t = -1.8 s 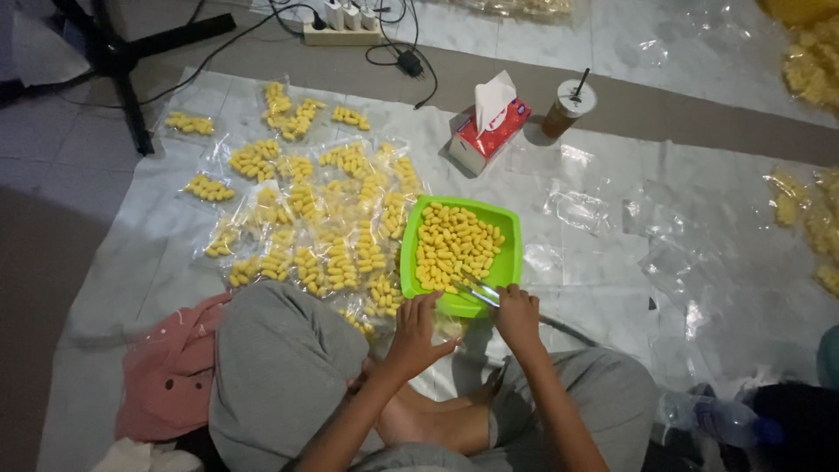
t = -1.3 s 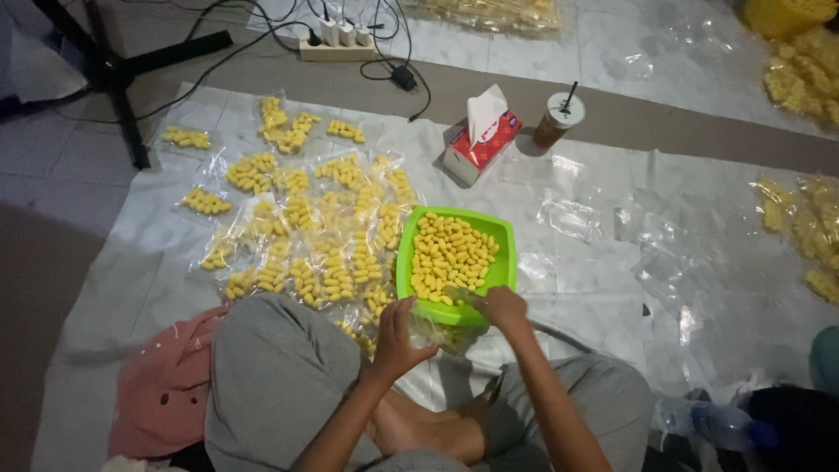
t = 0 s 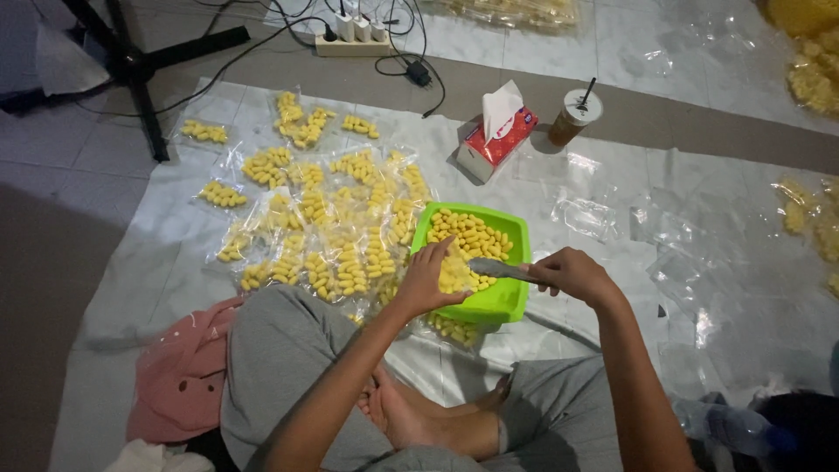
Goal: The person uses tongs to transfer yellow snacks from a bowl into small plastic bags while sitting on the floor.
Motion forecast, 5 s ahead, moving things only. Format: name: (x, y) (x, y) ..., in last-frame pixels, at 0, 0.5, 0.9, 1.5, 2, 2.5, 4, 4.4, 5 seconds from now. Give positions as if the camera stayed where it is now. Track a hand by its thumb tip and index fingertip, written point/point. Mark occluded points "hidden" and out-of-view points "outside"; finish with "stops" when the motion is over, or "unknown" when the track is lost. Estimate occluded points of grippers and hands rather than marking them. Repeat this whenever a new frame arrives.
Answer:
metal tongs: (505, 270) (495, 282) (524, 254) (471, 292) (485, 282) (477, 287) (483, 271) (479, 273) (482, 281)
small clear plastic snack bag: (452, 274) (452, 280) (439, 273) (436, 325) (439, 297) (439, 293) (403, 309) (424, 321) (430, 335)
left hand: (470, 296)/(455, 237) (499, 308)/(501, 254) (461, 283)/(438, 242) (449, 342)/(421, 297) (448, 319)/(430, 274) (447, 320)/(440, 267) (407, 270)/(425, 267) (435, 290)/(457, 290) (439, 291)/(471, 307)
right hand: (522, 269)/(532, 285) (492, 286)/(502, 278) (529, 265)/(547, 263) (471, 285)/(483, 304) (499, 283)/(512, 294) (493, 287)/(507, 288) (503, 274)/(509, 282) (496, 270)/(503, 271) (501, 270)/(507, 273)

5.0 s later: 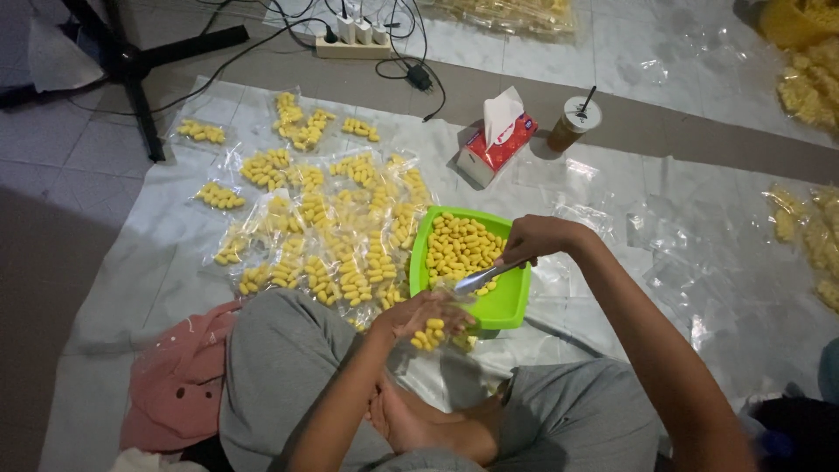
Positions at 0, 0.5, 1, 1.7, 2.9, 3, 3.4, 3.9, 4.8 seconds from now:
metal tongs: (482, 275) (491, 264) (481, 387) (481, 308) (477, 277) (475, 282) (473, 286) (504, 280) (509, 289)
small clear plastic snack bag: (431, 328) (422, 316) (405, 313) (418, 315) (426, 299) (427, 299) (443, 294) (418, 299) (449, 309)
left hand: (441, 284)/(471, 301) (433, 305)/(441, 286) (411, 301)/(423, 280) (437, 334)/(418, 286) (437, 311)/(417, 266) (439, 309)/(421, 264) (457, 319)/(446, 262) (424, 268)/(411, 257) (455, 273)/(451, 268)
right hand: (501, 265)/(506, 268) (503, 272)/(510, 256) (489, 408)/(503, 390) (492, 316)/(498, 311) (494, 281)/(499, 293) (493, 283)/(497, 294) (477, 289)/(487, 282) (510, 290)/(519, 289) (481, 285)/(481, 291)

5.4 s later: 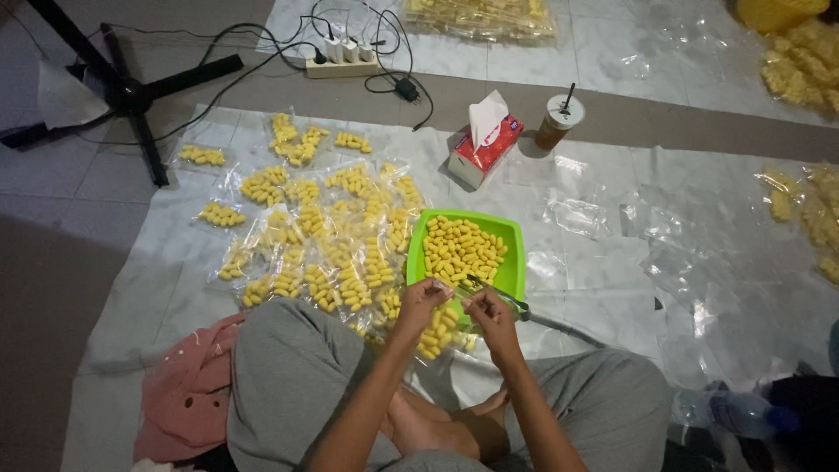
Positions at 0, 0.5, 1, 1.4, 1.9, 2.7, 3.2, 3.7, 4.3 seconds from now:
metal tongs: (502, 299) (502, 299) (502, 299) (502, 299) (502, 299) (491, 300) (638, 311) (658, 341) (660, 301)
small clear plastic snack bag: (439, 328) (435, 330) (435, 338) (438, 348) (433, 356) (377, 328) stops
left hand: (452, 293)/(449, 293) (449, 294)/(443, 301) (455, 311)/(455, 312) (464, 323)/(461, 320) (456, 336)/(450, 322) (375, 303)/(349, 298) (378, 307)/(350, 301) (372, 308)/(348, 302) (364, 308)/(341, 298)
right hand: (464, 299)/(468, 309) (454, 305)/(460, 307) (456, 310)/(458, 306) (457, 313)/(457, 312) (454, 323)/(459, 321) (509, 315)/(504, 295) (628, 318)/(644, 315) (383, 409)/(385, 425) (364, 391)/(347, 419)

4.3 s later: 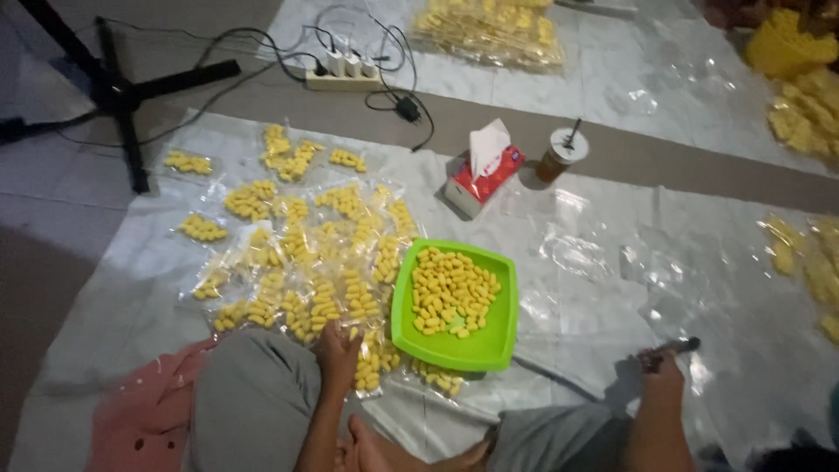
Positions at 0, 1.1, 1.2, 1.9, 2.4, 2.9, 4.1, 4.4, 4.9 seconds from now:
metal tongs: (669, 349) (672, 367) (654, 367) (682, 388) (667, 389) (613, 357) (707, 361) (613, 349) (525, 368)
small clear plastic snack bag: hidden hidden hidden hidden hidden hidden (636, 345) (501, 312) (477, 325)
left hand: (359, 330)/(336, 317) (354, 328)/(330, 317) (355, 328)/(332, 316) (360, 323)/(340, 315) (360, 324)/(337, 313) (361, 323)/(340, 315) (364, 325)/(334, 309) (474, 346)/(457, 306) (474, 343)/(481, 284)
right hand: (353, 415)/(333, 446) (348, 412)/(322, 442) (350, 412)/(323, 442) (355, 406)/(325, 430) (355, 405)/(329, 430) (357, 406)/(330, 429) (381, 397)/(366, 419) (558, 357)/(573, 353) (487, 378)/(493, 373)

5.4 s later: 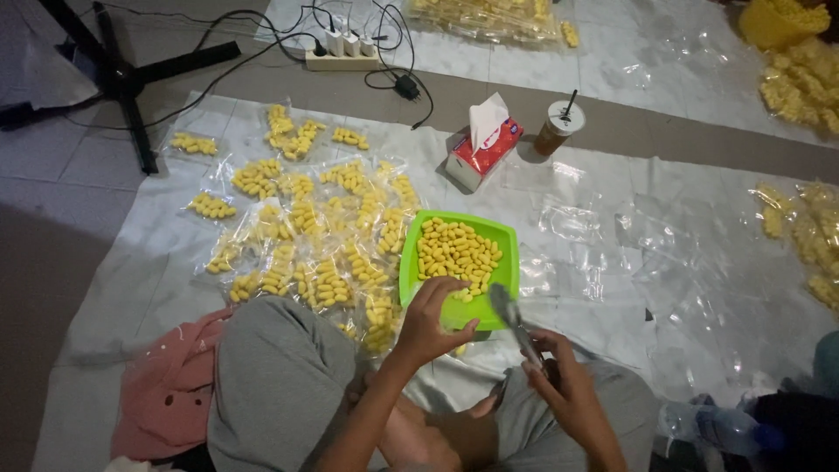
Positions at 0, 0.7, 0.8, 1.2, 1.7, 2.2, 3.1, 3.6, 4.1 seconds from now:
metal tongs: (520, 333) (504, 349) (508, 349) (497, 361) (487, 370) (479, 341) (464, 300) (463, 297) (468, 303)
small clear plastic snack bag: (459, 315) (456, 337) (460, 341) (471, 355) (469, 363) (434, 338) (416, 329) stops
left hand: (474, 322)/(469, 286) (479, 371)/(485, 312) (485, 370)/(492, 315) (493, 391)/(496, 327) (490, 389)/(493, 335) (440, 354)/(422, 311) (436, 338)/(400, 302) stops
right hand: (527, 367)/(531, 340) (516, 369)/(526, 337) (517, 368)/(533, 336) (499, 377)/(510, 349) (487, 382)/(493, 367) (504, 351)/(522, 338) (464, 314)/(482, 309) (468, 322)/(463, 296) (475, 327)/(476, 295)

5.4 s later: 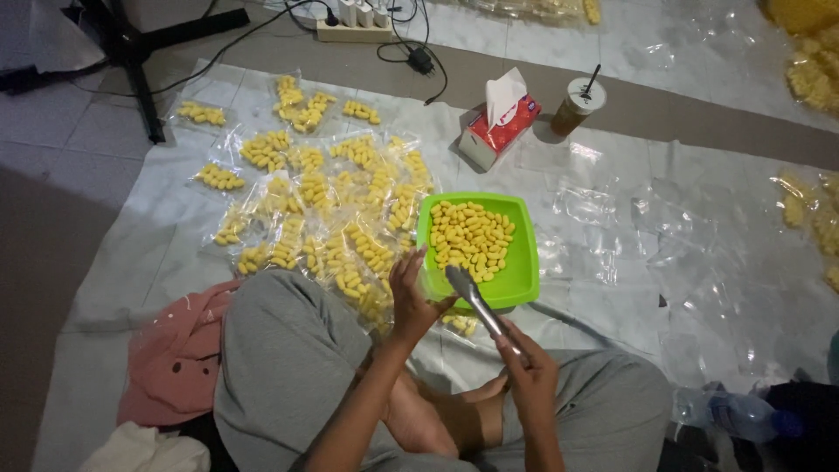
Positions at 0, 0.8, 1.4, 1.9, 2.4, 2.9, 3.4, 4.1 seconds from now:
metal tongs: (484, 312) (464, 322) (489, 288) (483, 284) (497, 287) (498, 287) (503, 287) (485, 284)
left hand: (461, 296)/(420, 261) (441, 299)/(413, 267) (450, 300)/(413, 260) (450, 306)/(411, 259) (450, 303)/(410, 259) (447, 301)/(409, 260) (447, 302)/(408, 262) (450, 310)/(415, 265)
right hand: (499, 340)/(503, 317) (476, 349)/(480, 327) (492, 317)/(506, 296) (485, 300)/(510, 285) (497, 296)/(515, 289) (497, 300)/(515, 287) (501, 295)/(519, 296) (509, 296)/(514, 292)

